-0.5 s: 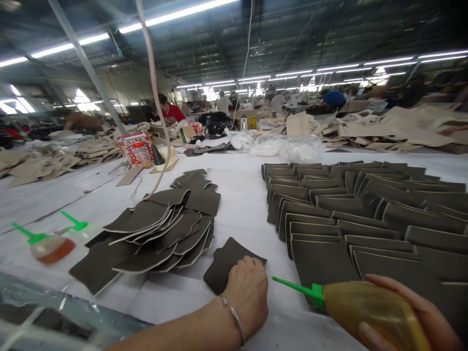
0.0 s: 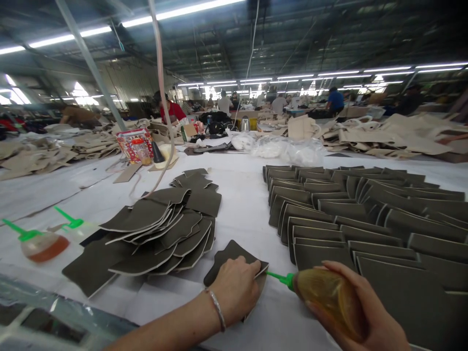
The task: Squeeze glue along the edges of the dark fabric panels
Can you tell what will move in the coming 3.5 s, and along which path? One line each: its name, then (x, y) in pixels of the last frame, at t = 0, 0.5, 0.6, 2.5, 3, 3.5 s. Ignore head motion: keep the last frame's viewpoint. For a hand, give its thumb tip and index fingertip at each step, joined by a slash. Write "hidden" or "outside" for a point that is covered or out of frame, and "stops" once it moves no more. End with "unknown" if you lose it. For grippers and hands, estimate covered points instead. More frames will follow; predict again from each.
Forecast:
amber glue bottle with green nozzle: (323, 294) (324, 290) (325, 294) hidden (318, 317) (326, 300)

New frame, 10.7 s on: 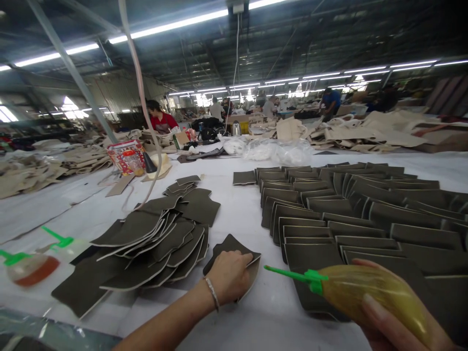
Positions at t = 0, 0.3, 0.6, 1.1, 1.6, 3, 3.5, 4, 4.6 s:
amber glue bottle with green nozzle: hidden hidden (304, 273) (304, 268) (307, 277) (300, 307) hidden hidden (307, 270)
left hand: (243, 270)/(250, 269) (242, 269)/(246, 271) (242, 271)/(247, 271) (246, 274)/(257, 262) (248, 274)/(257, 263) (248, 277)/(257, 260) (250, 275)/(255, 259) (248, 275)/(256, 259) (246, 270)/(260, 262)

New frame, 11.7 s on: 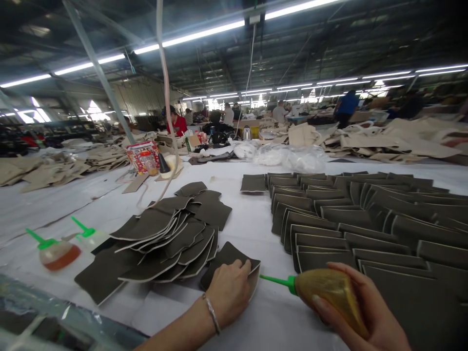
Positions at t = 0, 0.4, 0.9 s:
amber glue bottle with green nozzle: (325, 293) (307, 282) (306, 287)
right hand: (321, 288)/(331, 268) (297, 282)/(308, 261) (297, 277)/(307, 262)

